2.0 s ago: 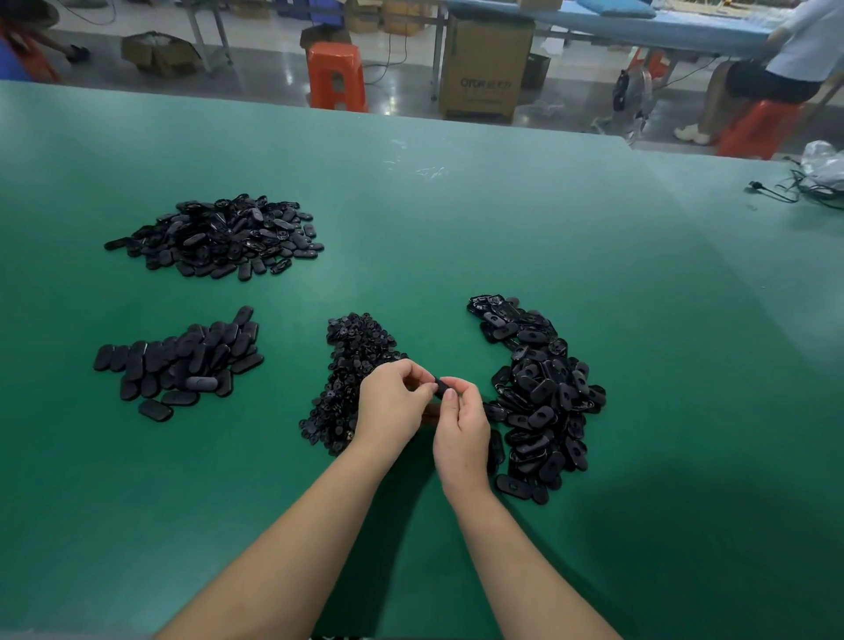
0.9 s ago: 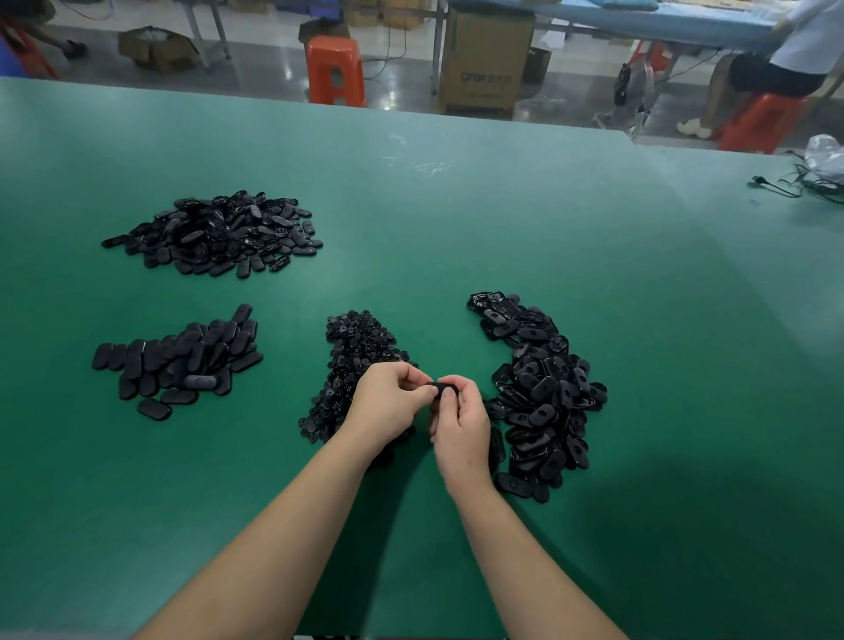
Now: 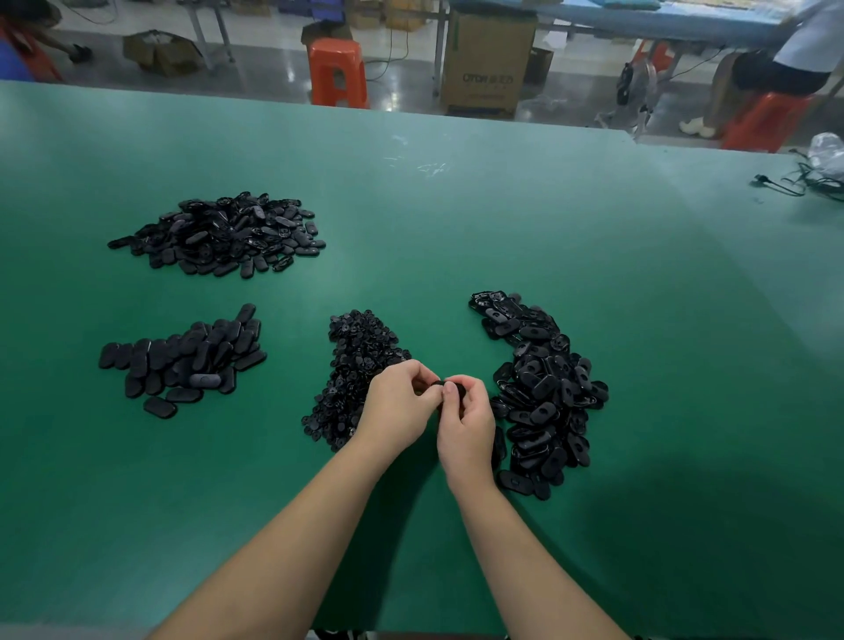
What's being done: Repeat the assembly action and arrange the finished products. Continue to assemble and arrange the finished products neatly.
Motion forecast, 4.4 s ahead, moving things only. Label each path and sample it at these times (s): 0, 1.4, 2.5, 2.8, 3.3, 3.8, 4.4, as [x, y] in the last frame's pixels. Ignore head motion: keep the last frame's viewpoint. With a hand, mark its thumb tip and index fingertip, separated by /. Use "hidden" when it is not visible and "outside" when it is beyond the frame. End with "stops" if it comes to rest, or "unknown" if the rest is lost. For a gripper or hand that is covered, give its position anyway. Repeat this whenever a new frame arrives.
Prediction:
black oval plastic shell: [447, 385] [342, 346] [154, 360] stops
black oval plastic shell: hidden hidden hidden hidden hidden [459, 363] [437, 385]
left hand: [438, 385]/[436, 389] [339, 363]/[333, 351] [304, 370]/[310, 375] [309, 380]/[314, 376] [312, 383]/[319, 375] [320, 384]/[321, 375] [319, 380]/[319, 385]
right hand: [448, 386]/[444, 387] [434, 387]/[430, 384] [429, 392]/[419, 395] [424, 391]/[415, 394] [498, 401]/[493, 391] [458, 370]/[450, 357] [440, 395]/[433, 388]

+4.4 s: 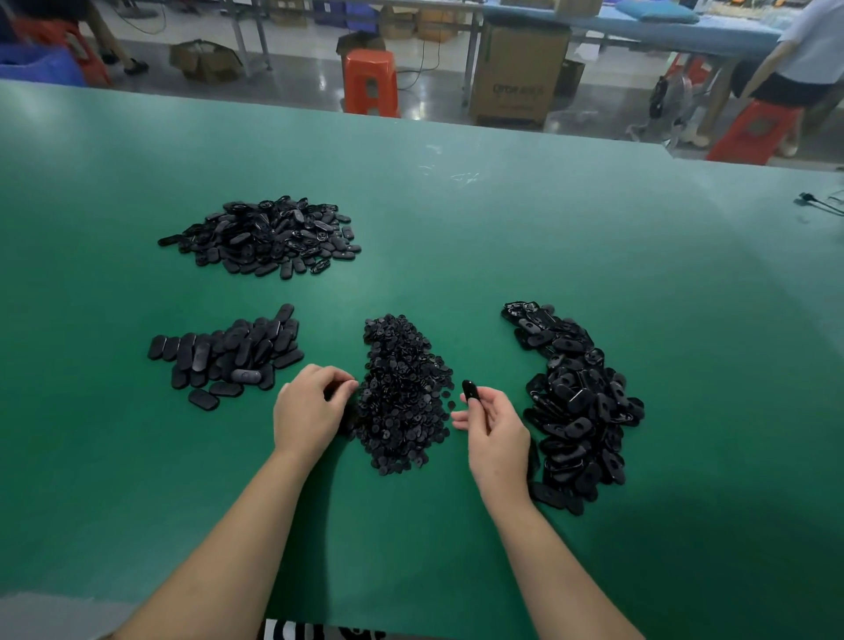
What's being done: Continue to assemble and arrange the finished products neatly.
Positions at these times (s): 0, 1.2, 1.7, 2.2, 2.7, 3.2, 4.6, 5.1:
small black round button: hidden hidden hidden hidden [385, 373] [456, 389] hidden hidden
left hand: [354, 381]/[353, 386] [353, 380]/[359, 373] [355, 383]/[357, 384] [357, 384]/[360, 385] [382, 374]/[388, 375] [449, 391]/[456, 388] [469, 402]/[468, 395] [466, 395]/[466, 399]

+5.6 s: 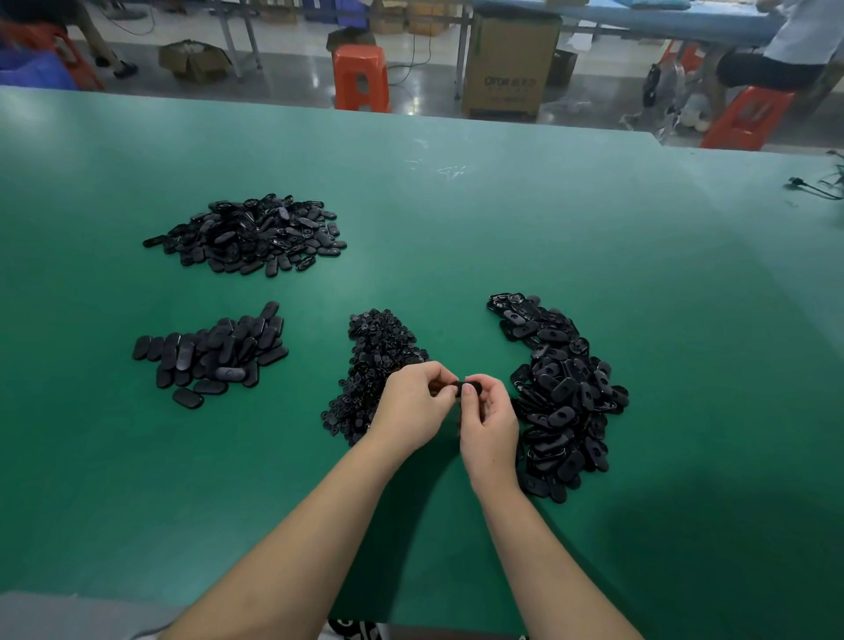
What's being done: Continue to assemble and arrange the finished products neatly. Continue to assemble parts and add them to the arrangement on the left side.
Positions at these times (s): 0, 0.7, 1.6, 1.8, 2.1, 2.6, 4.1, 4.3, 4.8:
black oval plastic shell: [467, 388] [311, 352] hidden hidden hidden hidden hidden hidden hidden
black oval plastic shell: hidden hidden hidden hidden [509, 452] [503, 446] [449, 381] stops
small black round button: hidden hidden hidden hidden hidden hidden [331, 336] [374, 342] [433, 370]
left hand: [450, 387]/[454, 390] [312, 360]/[299, 350] [321, 368]/[326, 372] [335, 366]/[332, 375] [326, 367]/[328, 374] [331, 371]/[330, 382] [329, 341]/[330, 332] [376, 353]/[372, 339] [427, 373]/[432, 370]
right hand: [467, 388]/[464, 386] [460, 385]/[451, 383] [445, 394]/[434, 393] [463, 386]/[448, 391] [499, 423]/[505, 405] [492, 429]/[488, 416] [454, 390]/[450, 376] stops

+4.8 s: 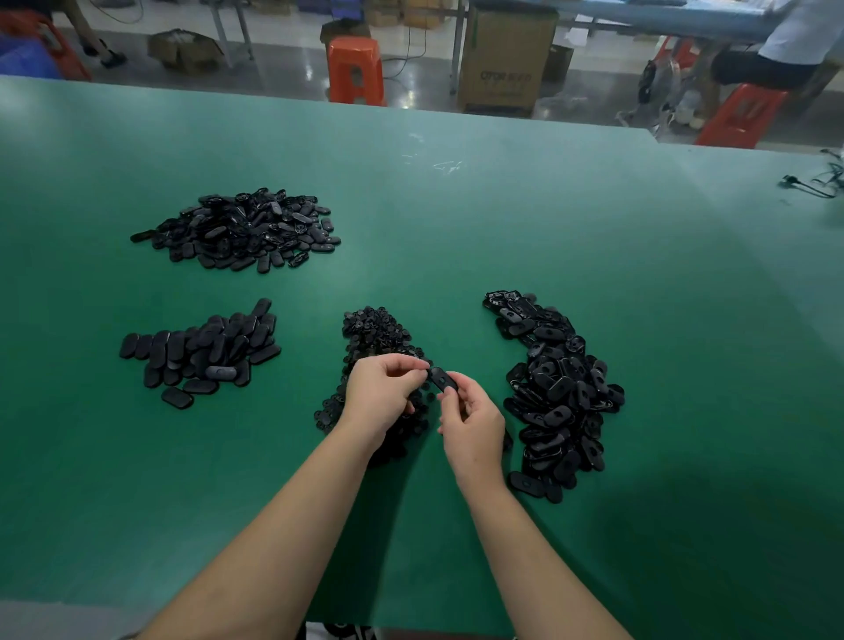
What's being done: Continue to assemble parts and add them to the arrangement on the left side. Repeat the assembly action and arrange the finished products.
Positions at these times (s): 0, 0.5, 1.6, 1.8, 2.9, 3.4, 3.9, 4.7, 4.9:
black oval plastic shell: [443, 380] [448, 381] [447, 387] [447, 387] [300, 342] hidden hidden hidden hidden
black oval plastic shell: hidden hidden hidden hidden hidden hidden [503, 439] [482, 418] [469, 389]
left hand: [422, 372]/[427, 369] [433, 379]/[442, 378] [437, 391]/[433, 394] [435, 394]/[432, 396] [301, 354]/[291, 346] [187, 340]/[164, 334] [330, 366]/[337, 368] [330, 374]/[345, 354] [325, 372]/[341, 361]
right hand: [449, 391]/[443, 377] [450, 391]/[446, 378] [451, 391]/[441, 381] [451, 392]/[441, 382] [451, 385]/[444, 385] [448, 387]/[439, 390] [441, 394]/[432, 395] [478, 416]/[474, 400] [475, 389]/[467, 379]

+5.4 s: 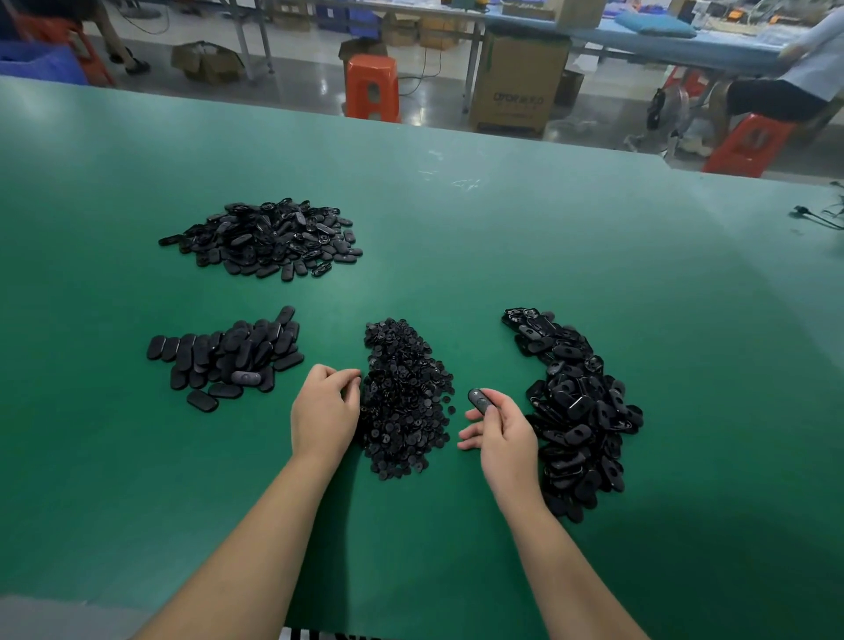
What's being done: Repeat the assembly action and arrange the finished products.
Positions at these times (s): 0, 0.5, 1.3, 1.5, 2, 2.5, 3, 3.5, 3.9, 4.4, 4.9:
black oval plastic shell: [481, 401] [477, 409] [491, 413] [467, 412] [482, 400] [481, 401] [481, 403] [478, 402] [484, 403] stops
small black round button: hidden hidden [348, 371] [347, 371] [356, 367] [470, 397] hidden hidden hidden hidden hidden
left hand: [351, 378]/[355, 371] [349, 376]/[353, 379] [341, 377]/[350, 369] [344, 377]/[351, 366] [351, 369]/[356, 371] [463, 401]/[470, 401] [463, 397]/[470, 399] [473, 401]/[469, 392] [472, 405]/[474, 408] [479, 402]/[476, 409] [473, 408]/[471, 412]
right hand: [491, 408]/[477, 394] [474, 411]/[477, 415] [479, 412]/[474, 400] [479, 415]/[475, 407] [489, 411]/[482, 406] [485, 412]/[480, 404] [481, 414]/[476, 402] [489, 412]/[478, 403] stops

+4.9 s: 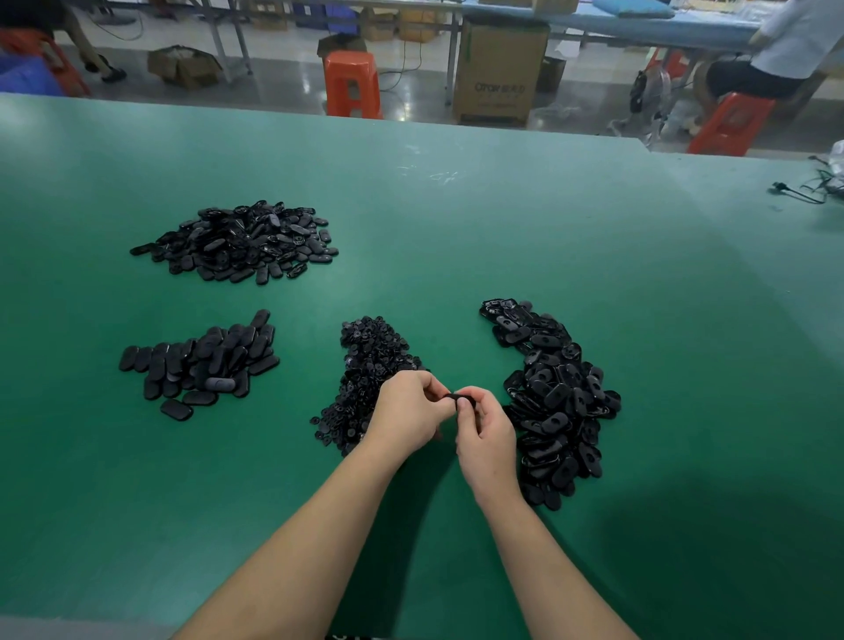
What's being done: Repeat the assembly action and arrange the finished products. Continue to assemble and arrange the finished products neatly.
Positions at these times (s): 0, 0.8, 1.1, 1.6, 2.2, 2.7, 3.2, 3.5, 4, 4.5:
black oval plastic shell: [459, 397] [445, 385] [264, 347] hidden hidden hidden hidden hidden hidden hidden
black oval plastic shell: hidden hidden hidden hidden hidden hidden [499, 360] [453, 392] stops
left hand: [448, 402]/[446, 406] [437, 393]/[436, 379] [266, 355]/[252, 351] [228, 354]/[227, 344] [309, 405]/[329, 389] [309, 405]/[330, 393] [308, 403]/[328, 391] [330, 398]/[334, 396] [325, 388]/[329, 395] [327, 393]/[330, 389]
right hand: [462, 401]/[455, 397] [470, 395]/[461, 388] [460, 398]/[450, 400] [451, 401]/[442, 407] [483, 387]/[484, 378] [516, 397]/[523, 390] [510, 367]/[497, 345] [462, 399]/[456, 392] [459, 405]/[453, 403] [458, 405]/[451, 398]

